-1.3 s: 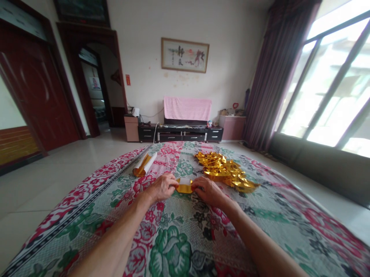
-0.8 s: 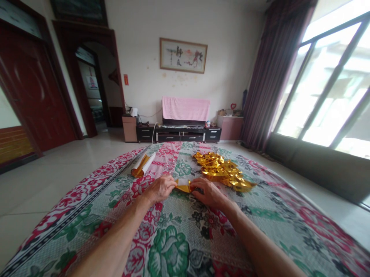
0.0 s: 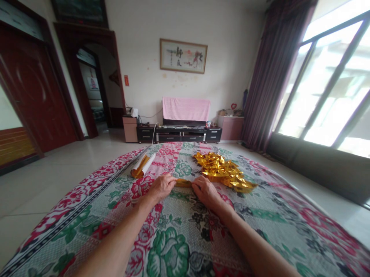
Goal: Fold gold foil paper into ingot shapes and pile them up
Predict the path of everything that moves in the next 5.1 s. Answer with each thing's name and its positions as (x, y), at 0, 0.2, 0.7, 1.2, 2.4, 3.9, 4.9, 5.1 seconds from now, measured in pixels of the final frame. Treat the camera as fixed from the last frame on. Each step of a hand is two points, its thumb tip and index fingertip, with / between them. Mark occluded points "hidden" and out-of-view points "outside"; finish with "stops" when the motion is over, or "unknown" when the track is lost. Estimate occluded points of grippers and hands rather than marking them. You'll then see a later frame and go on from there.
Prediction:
left hand: (174, 181)/(178, 181) (174, 181)/(178, 179) (173, 186)/(177, 189) (174, 186)/(179, 188) (173, 181)/(179, 181) (181, 185)/(179, 186) (180, 177)/(181, 180) (181, 178)/(182, 180)
right hand: (194, 184)/(193, 190) (193, 182)/(194, 190) (194, 190)/(190, 190) (195, 189)/(193, 192) (194, 181)/(193, 184) (191, 184)/(190, 186) (191, 178)/(190, 182) (191, 179)/(191, 183)

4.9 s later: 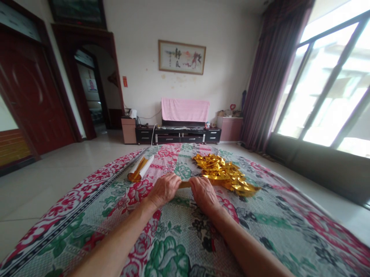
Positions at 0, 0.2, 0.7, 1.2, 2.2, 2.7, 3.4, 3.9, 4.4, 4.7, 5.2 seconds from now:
left hand: (180, 181)/(180, 184) (180, 182)/(182, 183) (180, 181)/(181, 184) (178, 180)/(181, 182) (179, 181)/(181, 183) (183, 185)/(185, 186) (180, 183)/(184, 182) (178, 181)/(183, 181) (176, 177)/(177, 179) (177, 177)/(176, 179) (177, 176)/(177, 176)
right hand: (191, 182)/(190, 186) (191, 183)/(191, 187) (191, 184)/(188, 184) (192, 184)/(188, 182) (193, 181)/(190, 173) (190, 185)/(184, 186) (190, 185)/(186, 182) (193, 183)/(188, 183) (194, 180)/(190, 177) (197, 178)/(190, 179) (196, 177)/(193, 176)

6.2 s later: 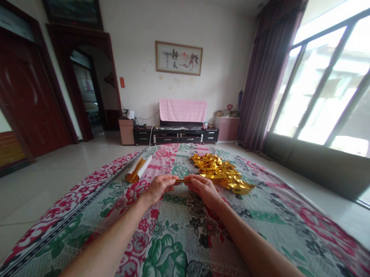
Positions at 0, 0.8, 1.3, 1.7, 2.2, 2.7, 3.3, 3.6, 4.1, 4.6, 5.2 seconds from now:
right hand: (193, 179)/(187, 178) (193, 183)/(185, 179) (191, 185)/(184, 181) (190, 183)/(184, 180) (190, 182)/(185, 175) (190, 182)/(185, 177) (190, 182)/(183, 180) (190, 182)/(184, 180) (190, 182)/(183, 180) (187, 184)/(182, 183) (187, 184)/(182, 183)

